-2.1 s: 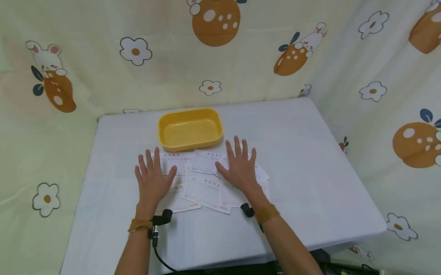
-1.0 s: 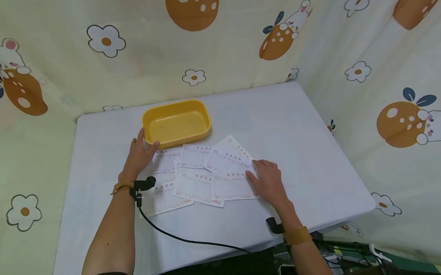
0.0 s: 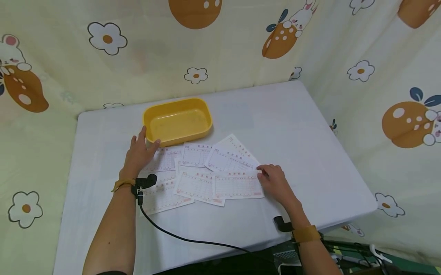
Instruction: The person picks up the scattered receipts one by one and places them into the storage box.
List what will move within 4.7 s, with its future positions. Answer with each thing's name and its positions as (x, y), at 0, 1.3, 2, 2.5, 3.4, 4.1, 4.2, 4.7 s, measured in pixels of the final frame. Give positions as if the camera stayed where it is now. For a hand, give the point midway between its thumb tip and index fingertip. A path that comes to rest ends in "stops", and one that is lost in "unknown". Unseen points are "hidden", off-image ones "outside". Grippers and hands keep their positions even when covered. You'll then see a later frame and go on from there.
white receipt with red print: (238, 186) (239, 182) (237, 176) (232, 166) (219, 148) (209, 137) (207, 136) (198, 130)
right hand: (264, 171) (265, 169) (264, 163) (259, 152) (247, 135) (238, 125) (236, 124) (227, 117)

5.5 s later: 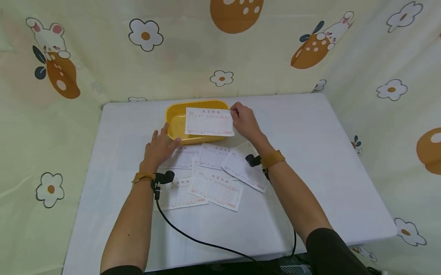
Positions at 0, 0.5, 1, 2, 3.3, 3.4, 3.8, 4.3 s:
white receipt with red print: (209, 122) (205, 121) (201, 124) (200, 129) stops
right hand: (238, 112) (230, 110) (223, 112) (229, 114) (261, 141) (265, 144) (278, 156) (282, 169)

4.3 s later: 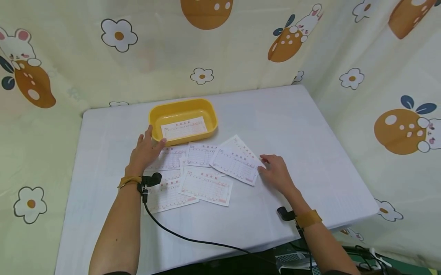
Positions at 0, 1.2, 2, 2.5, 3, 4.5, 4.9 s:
white receipt with purple print: (234, 165) (235, 164) (234, 165) (234, 164) (233, 155) (206, 129) (200, 125)
right hand: (266, 160) (264, 165) (266, 163) (267, 162) (264, 156) (240, 134) (235, 127)

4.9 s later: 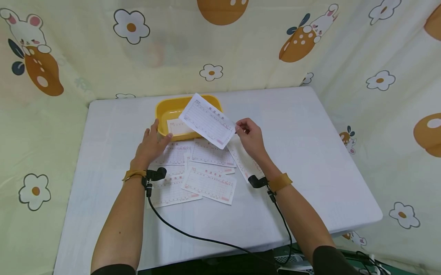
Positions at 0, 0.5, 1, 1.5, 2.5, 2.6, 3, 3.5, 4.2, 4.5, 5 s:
white receipt with purple print: (207, 121) (201, 113) (197, 105) (193, 102) (190, 112) (189, 113) (189, 119) (188, 118) (189, 124) stops
right hand: (243, 126) (237, 117) (232, 108) (228, 101) (218, 101) (217, 102) (214, 105) (211, 104) (219, 106) (224, 110) (230, 115)

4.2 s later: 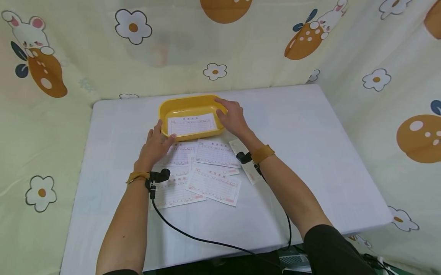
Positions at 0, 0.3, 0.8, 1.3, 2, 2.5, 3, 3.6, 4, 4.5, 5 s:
right hand: (223, 106) (228, 110) (234, 116) (244, 124) (258, 139) (270, 152) (275, 162) (275, 166) (276, 167) stops

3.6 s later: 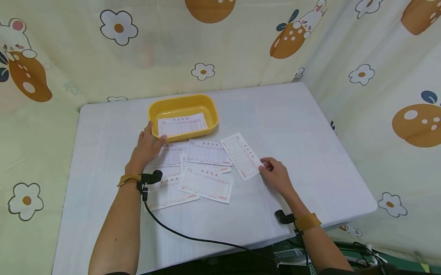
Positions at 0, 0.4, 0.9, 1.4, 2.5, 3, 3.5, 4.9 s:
white receipt with red print: (241, 156) (241, 156) (243, 156) (243, 156) (242, 153) (237, 144) (226, 138) (196, 115)
right hand: (266, 163) (267, 164) (269, 163) (270, 162) (270, 158) (266, 151) (256, 145) (228, 120)

